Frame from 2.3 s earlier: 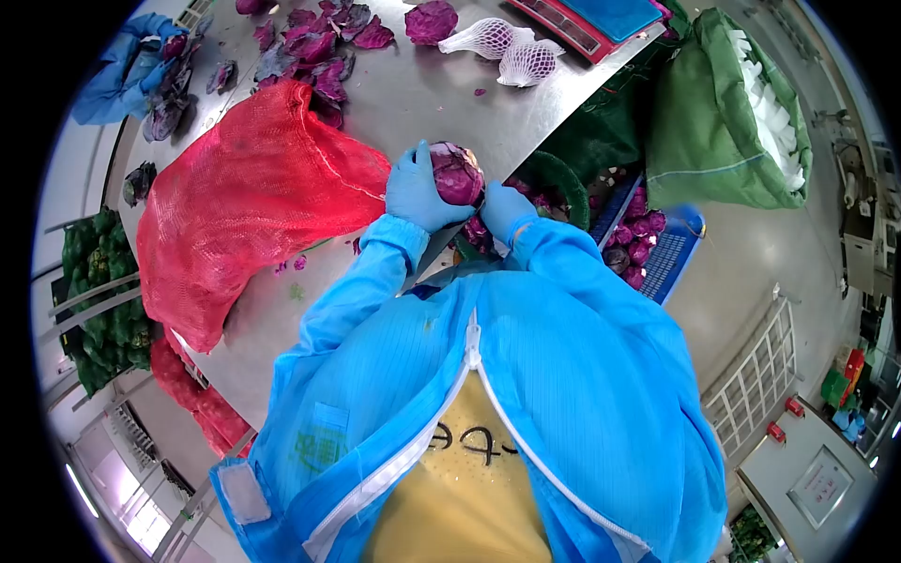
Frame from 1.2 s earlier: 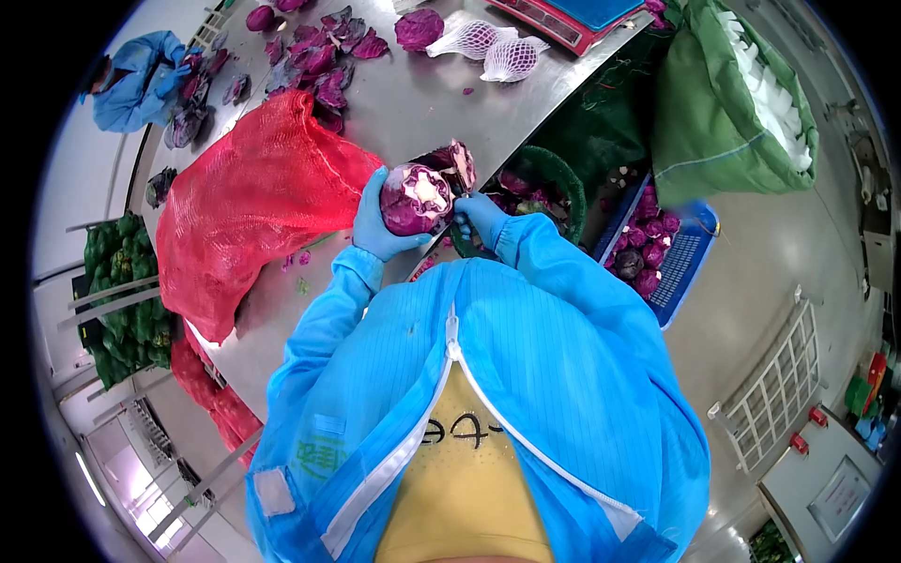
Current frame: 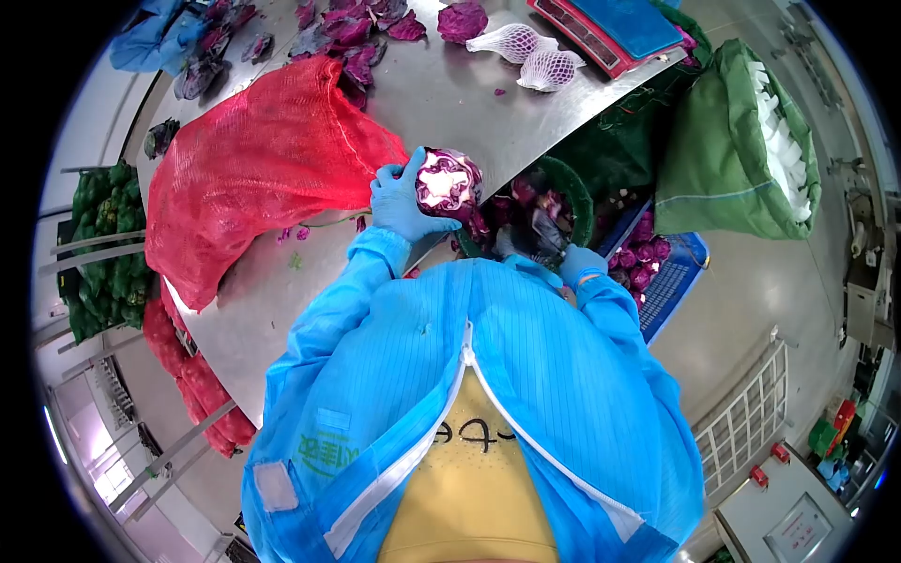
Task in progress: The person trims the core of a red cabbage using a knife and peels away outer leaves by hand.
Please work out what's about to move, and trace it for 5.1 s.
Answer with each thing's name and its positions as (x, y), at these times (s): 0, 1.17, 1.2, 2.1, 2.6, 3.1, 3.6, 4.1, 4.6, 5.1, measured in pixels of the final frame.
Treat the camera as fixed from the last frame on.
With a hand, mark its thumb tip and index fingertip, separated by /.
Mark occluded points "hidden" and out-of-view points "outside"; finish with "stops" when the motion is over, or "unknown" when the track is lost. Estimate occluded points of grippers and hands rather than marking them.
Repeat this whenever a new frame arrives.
red cabbage head: (446, 184) (447, 191) (445, 191) (451, 178) (459, 174) (454, 185) (416, 200) (434, 184) (450, 187) (423, 203)
small knife: hidden (481, 142) (482, 141) (469, 147) (471, 147) (481, 138) (466, 152) (452, 166) (500, 154) hidden
curled purple cabbage leaf: hidden hidden hidden hidden hidden (478, 159) (543, 195) (525, 191) hidden hidden
broad purple cabbage leaf: hidden hidden hidden hidden hidden hidden hidden hidden (480, 161) (523, 189)
left hand: (453, 229)/(418, 151) (460, 232)/(417, 160) (459, 233)/(415, 162) (465, 215)/(417, 149) (477, 209)/(435, 142) (469, 223)/(422, 160) (439, 229)/(371, 188) (453, 222)/(395, 164) (472, 221)/(420, 168) (443, 243)/(385, 191)
right hand: (559, 260)/(570, 254) (468, 151)/(484, 143) (463, 155)/(479, 144) (483, 179)/(490, 159) (485, 166)/(490, 160) (480, 155)/(488, 159) (554, 192)/(565, 191) (467, 193)/(479, 176) (497, 171)/(497, 183) (526, 193)/(537, 194)

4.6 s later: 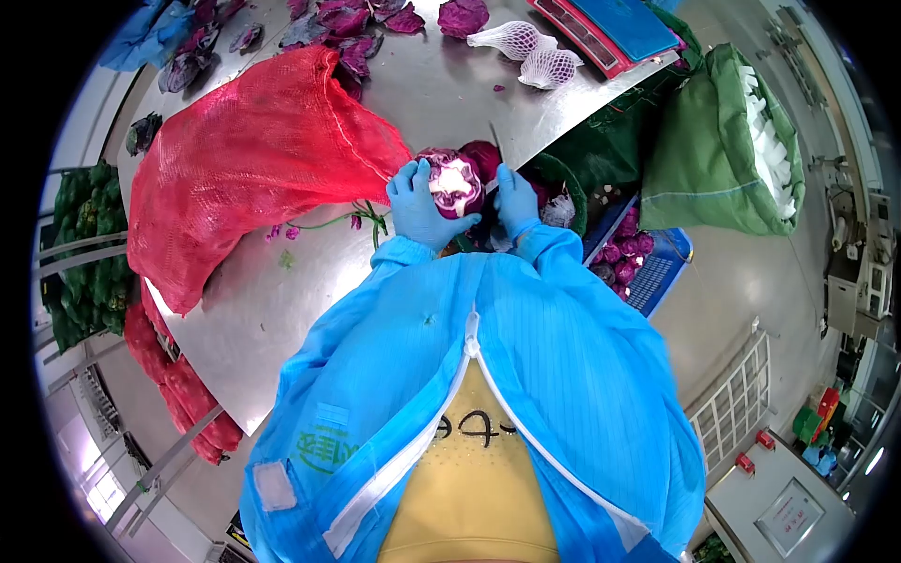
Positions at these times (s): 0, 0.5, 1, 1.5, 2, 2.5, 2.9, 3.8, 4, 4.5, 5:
red cabbage head: (452, 184) (423, 201) (439, 188) (452, 181) (465, 193) (420, 213) (432, 206) (418, 214) (420, 210) (438, 195) (451, 194)
small knife: (498, 152) hidden hidden hidden (496, 134) (477, 143) (461, 151) (537, 171) (551, 176) (474, 173) (477, 183)
broad purple cabbage leaf: (481, 159) (516, 187) (524, 189) hidden hidden hidden hidden hidden hidden hidden hidden
magenta cabbage leaf: hidden hidden hidden hidden (484, 144) (506, 171) hidden hidden hidden hidden hidden
left hand: (473, 219)/(422, 164) (442, 242)/(385, 188) (457, 230)/(415, 160) (468, 216)/(427, 151) (481, 223)/(452, 163) (441, 255)/(395, 201) (443, 245)/(397, 185) (437, 241)/(382, 203) (442, 246)/(381, 199) (437, 235)/(411, 149) (457, 242)/(427, 150)
right hand: (497, 169)/(494, 182) (519, 191)/(529, 192) (463, 188)/(469, 158) (470, 176)/(480, 154) (503, 144)/(511, 149) (508, 178)/(524, 175) (449, 183)/(457, 176) (500, 185)/(508, 180) (530, 197)/(547, 195) (468, 194)/(479, 166) (476, 209)/(487, 183)

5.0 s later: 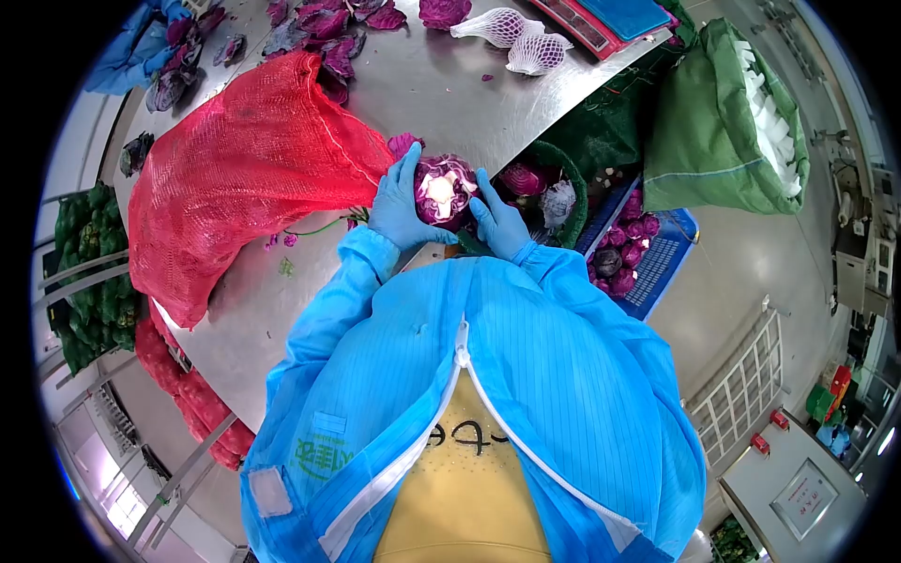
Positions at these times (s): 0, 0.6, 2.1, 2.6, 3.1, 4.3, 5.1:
red cabbage head: (443, 190) (446, 186) (437, 196) (444, 200) (421, 194) (433, 186) (453, 181)
small knife: (470, 176) (463, 157) (468, 167) (503, 159) (549, 181) (445, 167) (463, 157)
large dark cabbage leaf: hidden hidden (467, 175) (489, 188) (455, 144) stops
left hand: (452, 238)/(415, 147) (465, 224)/(417, 150) (456, 235)/(409, 162) (460, 236)/(415, 168) (453, 225)/(378, 181) (456, 215)/(394, 166) (467, 211)/(429, 159)
right hand: (470, 203)/(481, 175) (476, 181)/(476, 168) (460, 189)/(474, 186) (498, 185)/(501, 188) (530, 195)/(548, 186) (458, 191)/(466, 161) (470, 178)/(476, 157)

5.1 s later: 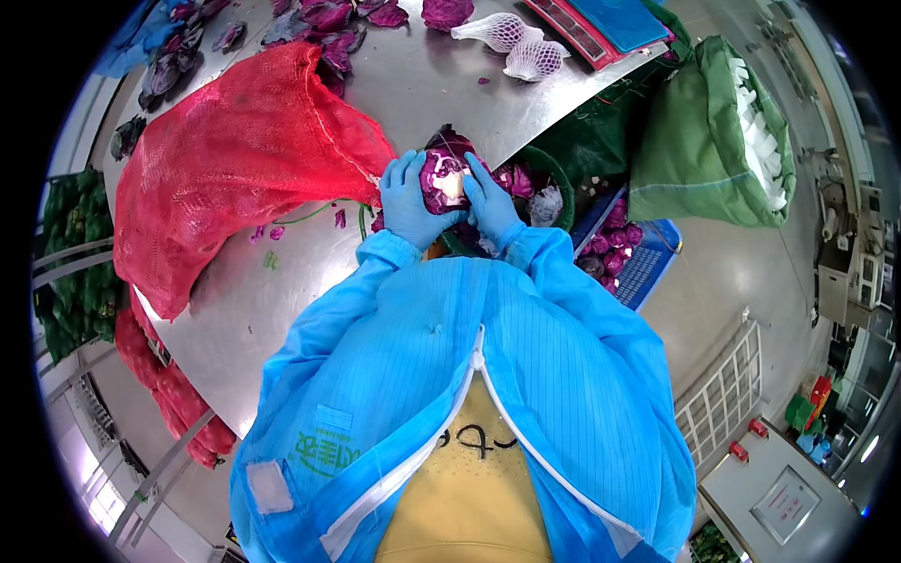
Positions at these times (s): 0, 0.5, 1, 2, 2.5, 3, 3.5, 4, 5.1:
red cabbage head: (445, 180) (449, 185) (421, 195) (414, 207) (416, 205) (417, 201) (409, 195) (426, 193) (405, 195)
small knife: (456, 158) (460, 148) (463, 139) (406, 183) (400, 205) (485, 134) (465, 171) (458, 152) (429, 167)
left hand: (457, 211)/(423, 157) (459, 219)/(427, 160) (433, 233)/(397, 171) (415, 243)/(402, 166) (415, 239)/(412, 160) (411, 244)/(408, 167) (413, 239)/(385, 165) (437, 231)/(407, 167) (415, 230)/(380, 165)
right hand: (462, 178)/(468, 158) (472, 161)/(473, 150) (457, 157)/(471, 145) (437, 196)/(416, 168) (441, 200)/(415, 174) (475, 154)/(476, 132) (446, 186)/(459, 182) (457, 183)/(467, 180) (433, 205)/(442, 172)

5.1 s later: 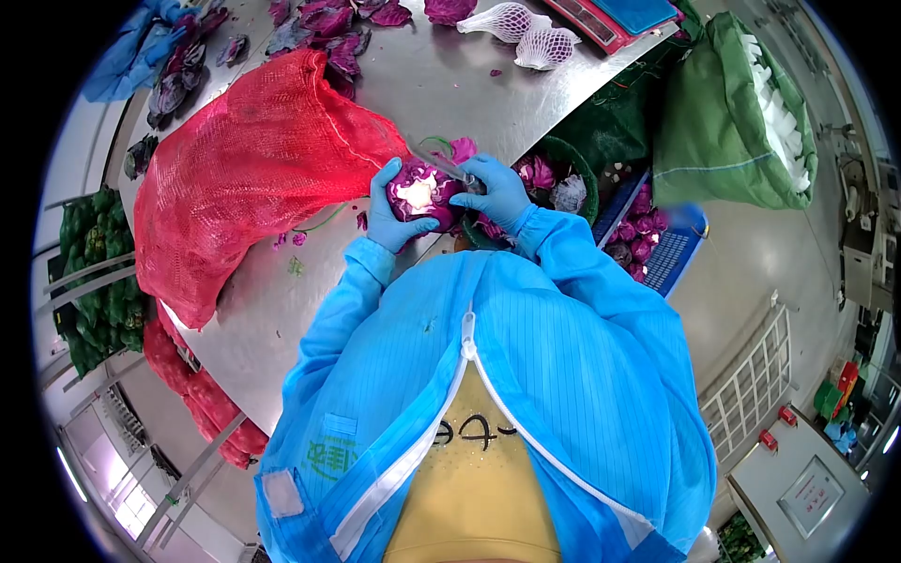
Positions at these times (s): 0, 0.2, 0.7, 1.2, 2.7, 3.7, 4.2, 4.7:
red cabbage head: (424, 194) (424, 194) (428, 193) (428, 183) (444, 185) (448, 184) (424, 200) (446, 191)
small knife: (446, 165) (439, 163) (441, 166) (532, 174) (536, 150) (506, 152) (465, 173) (548, 139)
left hand: (437, 229)/(397, 166) (437, 227)/(398, 165) (436, 224)/(402, 163) (443, 206)/(398, 160) (445, 200)/(413, 171) (455, 206)/(414, 156) (418, 189)/(409, 188) (437, 181)/(426, 172)
right hand: (453, 203)/(459, 169) (451, 204)/(456, 172) (456, 207)/(459, 178) (509, 196)/(518, 192) (521, 189)/(535, 173) (494, 184)/(505, 177) (473, 206)/(481, 196) (534, 169)/(550, 159)

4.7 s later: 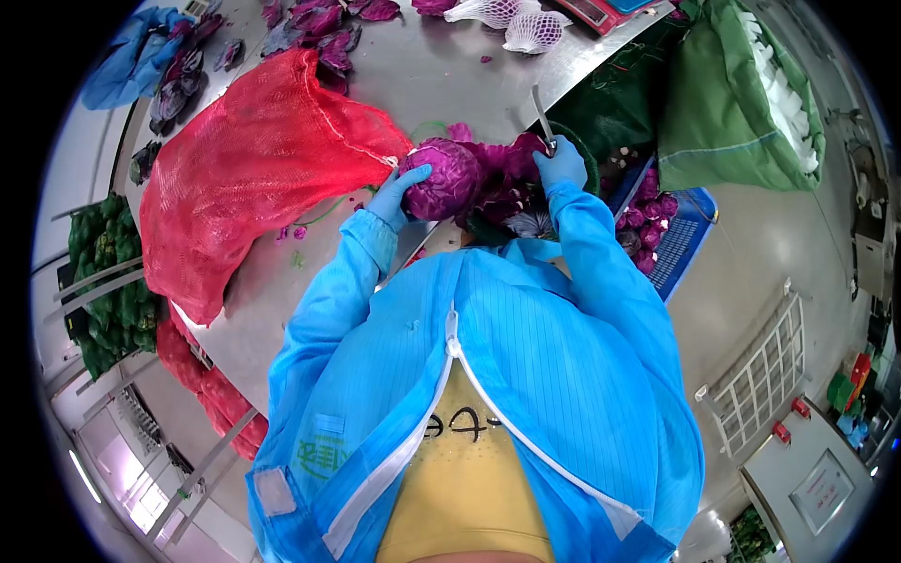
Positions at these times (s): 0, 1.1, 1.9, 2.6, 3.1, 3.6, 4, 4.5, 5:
red cabbage head: (439, 179) (454, 179) (453, 190) (435, 183) (419, 173) (451, 169) (462, 177) (476, 176) (481, 175)
small knife: (543, 122) (486, 83) (444, 139) (510, 120) (533, 141) (483, 138) (476, 151) (490, 148) (492, 139)
long cabbage leaf strip: hidden (482, 120) (498, 101) stops
cupped purple cabbage leaf: hidden hidden hidden (485, 167) (505, 148) (529, 155) (529, 155) (529, 155) hidden
left hand: (428, 168)/(420, 161) (455, 177)/(426, 150) (457, 203)/(435, 153) (419, 171)/(424, 162) (425, 167)/(440, 151) (464, 204)/(422, 138) (479, 211)/(433, 150) (491, 209)/(452, 145) (492, 205)/(458, 142)
right hand: (531, 154)/(547, 143) (503, 109)/(509, 101) (460, 178)/(454, 153) (485, 149)/(503, 129) (514, 154)/(521, 146) (497, 164)/(508, 136) (488, 175)/(499, 145) (497, 170)/(508, 144) (501, 157)/(508, 146)

